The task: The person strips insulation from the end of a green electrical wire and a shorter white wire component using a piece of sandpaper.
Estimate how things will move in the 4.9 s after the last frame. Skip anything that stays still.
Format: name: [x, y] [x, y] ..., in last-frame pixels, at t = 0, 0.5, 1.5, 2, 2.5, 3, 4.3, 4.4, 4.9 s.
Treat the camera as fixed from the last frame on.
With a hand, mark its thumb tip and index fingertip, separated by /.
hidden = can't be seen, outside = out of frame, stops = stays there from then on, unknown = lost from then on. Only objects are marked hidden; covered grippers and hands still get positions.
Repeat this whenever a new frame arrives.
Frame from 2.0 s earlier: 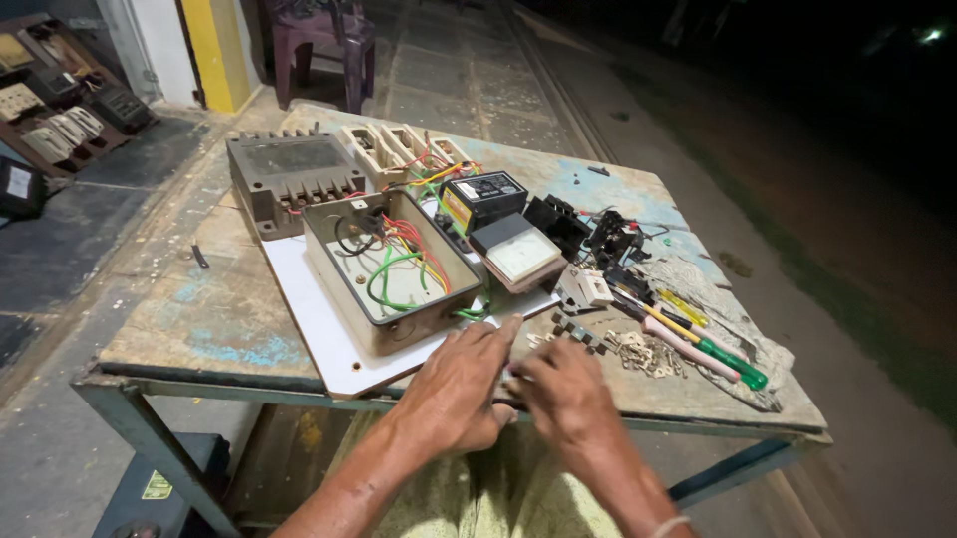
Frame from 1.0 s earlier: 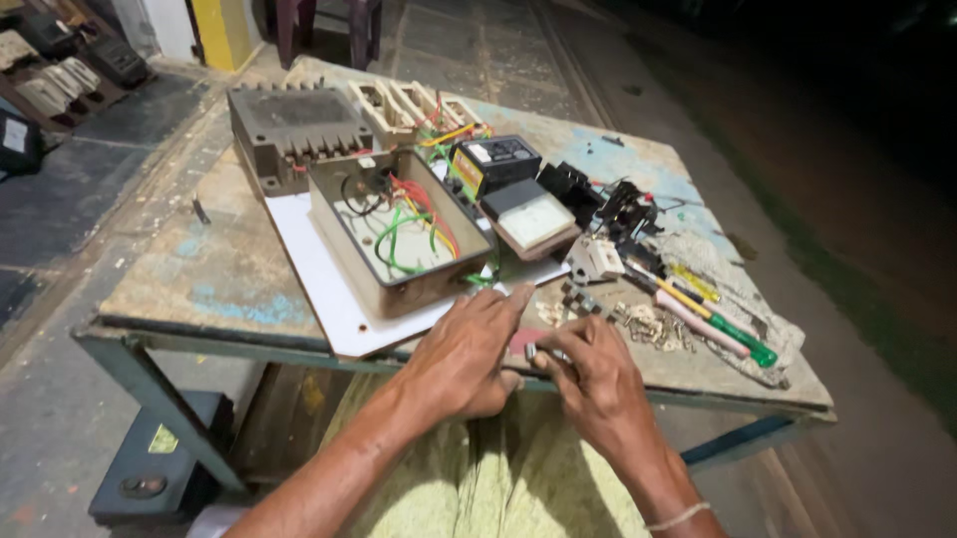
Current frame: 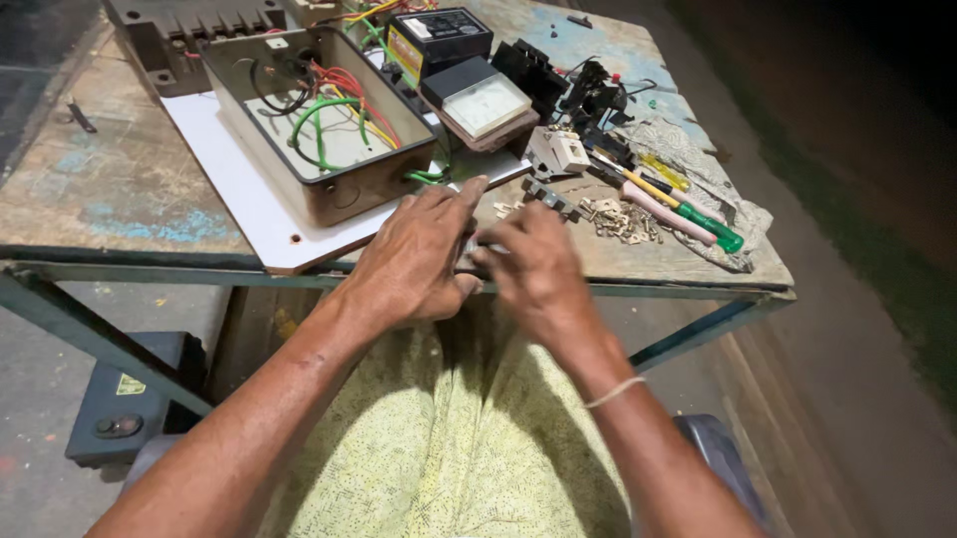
small grey metal block: [476, 250] [475, 252] [473, 256] [511, 253] [506, 251] [498, 256] [523, 228] [519, 230] [509, 239]
left hand: [463, 285]/[470, 176] [456, 278]/[473, 173] [473, 290]/[476, 182] [483, 291]/[481, 176] [479, 291]/[480, 184] [474, 289]/[482, 183] [504, 302]/[484, 232] [516, 295]/[484, 235] [492, 272]/[489, 229]
right hand: [474, 251]/[478, 241] [465, 264]/[466, 242] [479, 264]/[483, 249] [512, 262]/[515, 250] [506, 256]/[511, 248] [489, 250]/[492, 244] [540, 230]/[532, 211] [532, 227]/[532, 207] [534, 221]/[536, 213]

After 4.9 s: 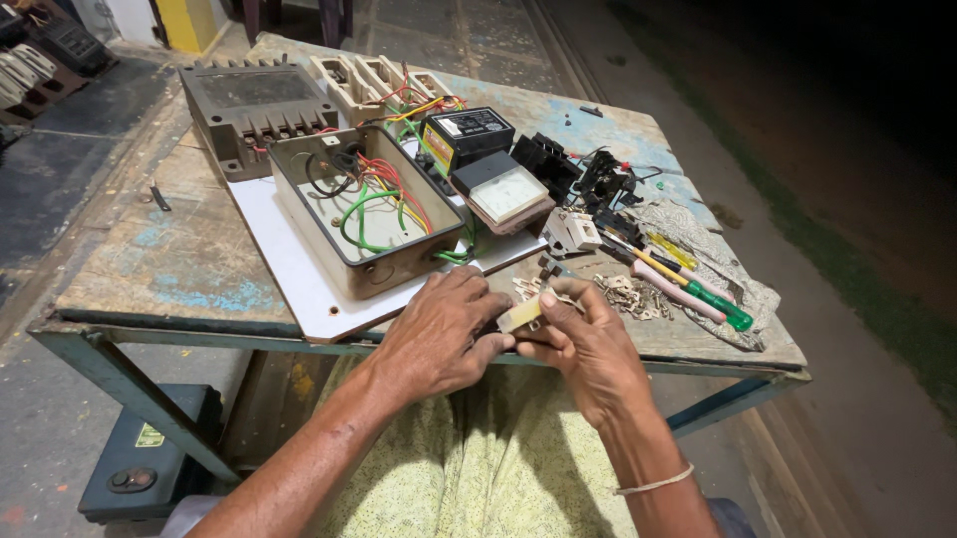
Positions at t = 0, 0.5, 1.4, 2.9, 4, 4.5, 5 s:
small grey metal block: [520, 315] [514, 316] [516, 322] [501, 325] [530, 315] [496, 318] [493, 320]
left hand: [504, 346]/[502, 305] [498, 342]/[495, 311] [503, 340]/[498, 298] [487, 337]/[484, 313] [484, 337]/[486, 307] [489, 334]/[482, 309] [484, 337]/[478, 311]
right hand: [544, 299]/[546, 291] [538, 320]/[528, 312] [539, 339]/[532, 333] [499, 323]/[504, 315] [525, 321]/[532, 311] [502, 318]/[503, 309] [503, 337]/[503, 317]

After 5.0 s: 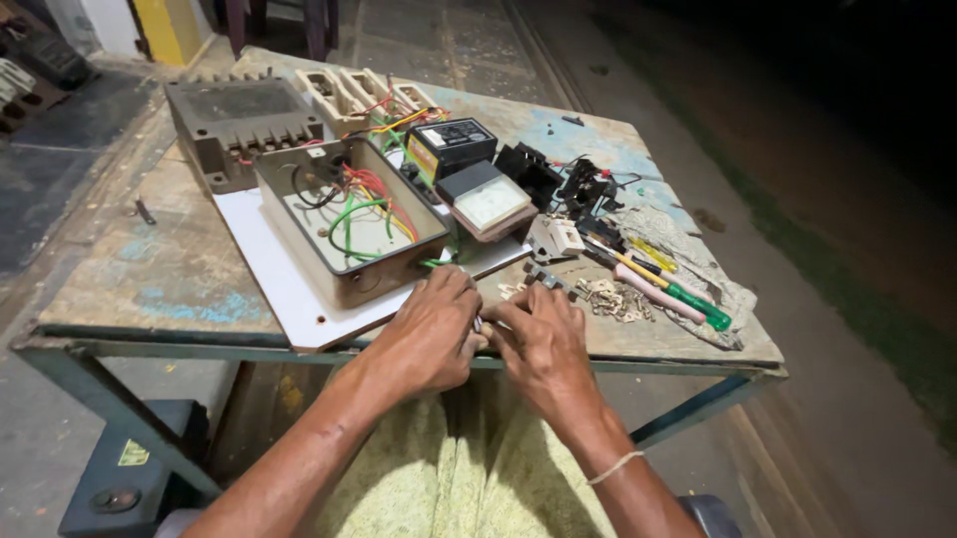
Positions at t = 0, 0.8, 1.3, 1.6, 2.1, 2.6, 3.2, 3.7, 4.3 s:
small grey metal block: [483, 324] [486, 325] [522, 325] [488, 323] [508, 326] [503, 319] [473, 325] [488, 333] [510, 327]
piece of red sandpaper: hidden hidden [495, 324] [491, 323] [483, 323] [478, 322] [476, 328] [474, 333] [488, 325]
right hand: [493, 341]/[493, 321] [492, 339]/[495, 323] [513, 331]/[519, 317] [493, 336]/[497, 317] [502, 329]/[504, 318] [502, 325]/[506, 312] [474, 336]/[478, 322] [486, 341]/[490, 331] [505, 332]/[510, 322]

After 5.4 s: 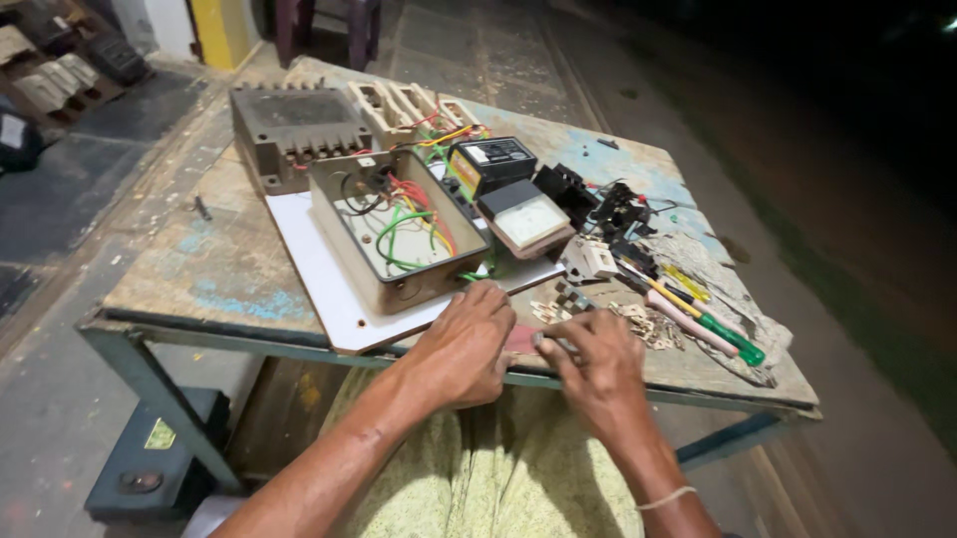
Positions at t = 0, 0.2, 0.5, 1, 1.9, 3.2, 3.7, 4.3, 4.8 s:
small grey metal block: [543, 341] [513, 342] [535, 342] [513, 345] [512, 349] [518, 344] [536, 343] [518, 338] [503, 341]
right hand: [538, 348]/[546, 336] [512, 346]/[519, 333] [531, 346]/[538, 336] [516, 353]/[519, 338] [513, 357]/[517, 343] [521, 354]/[527, 339] [533, 351]/[534, 342] [508, 344]/[518, 335] [506, 350]/[511, 336]

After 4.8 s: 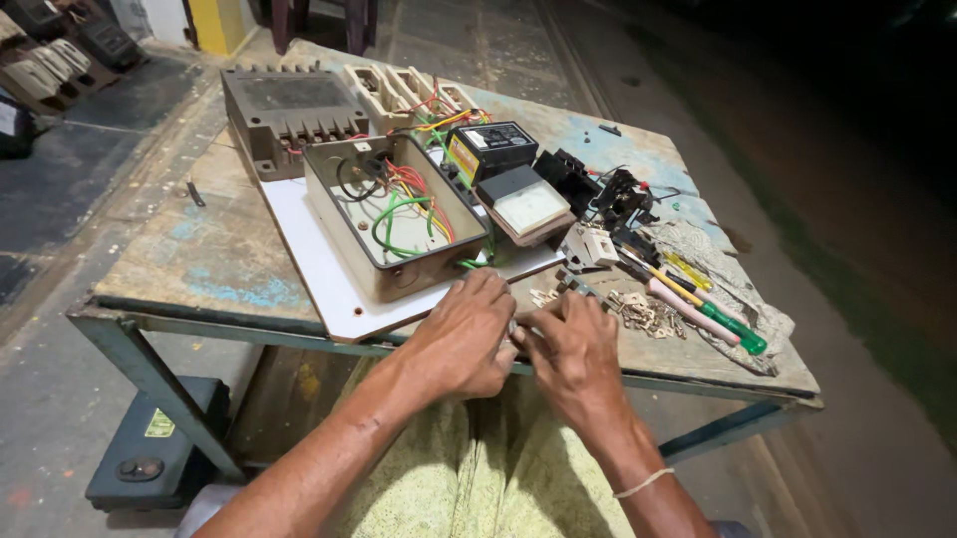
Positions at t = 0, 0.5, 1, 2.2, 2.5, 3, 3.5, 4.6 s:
small grey metal block: [517, 330] [516, 335] [537, 339] [522, 339] [533, 336] [524, 335] [529, 336] [542, 317]
right hand: [521, 339]/[526, 325] [520, 346]/[523, 329] [539, 346]/[539, 339] [522, 349]/[527, 329] [526, 341]/[536, 327] [526, 346]/[531, 330] [531, 345]/[532, 335] [555, 317]/[547, 307]

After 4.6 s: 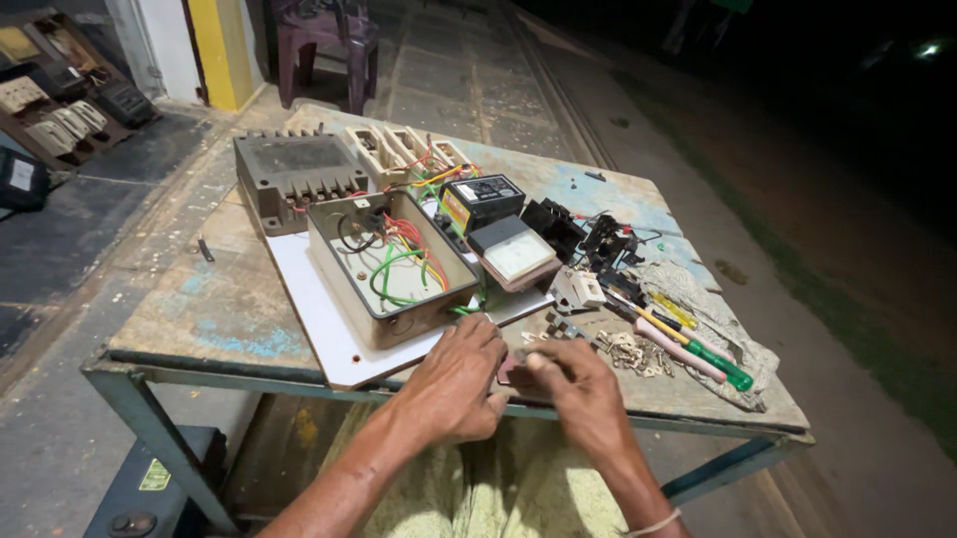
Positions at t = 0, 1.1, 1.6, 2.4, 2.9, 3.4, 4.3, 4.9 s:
small grey metal block: [522, 360] [501, 331] [510, 335] [497, 316] [539, 337] [557, 360] [532, 351] [524, 350]
piece of red sandpaper: [507, 368] hidden [548, 344] [508, 363] [515, 369] [521, 375] [508, 369] [506, 368]
left hand: [494, 401]/[492, 365] [502, 345]/[499, 327] [526, 352]/[530, 336] [499, 330]/[510, 325] [546, 346]/[554, 332] [512, 380]/[508, 373] [516, 391]/[487, 352] [507, 395]/[496, 365]
right hand: [533, 360]/[527, 350] [507, 370]/[522, 335] [572, 335]/[549, 343] [521, 382]/[521, 368] [528, 371]/[526, 341] [552, 353]/[542, 362] [522, 369]/[521, 328] [522, 376]/[517, 325]

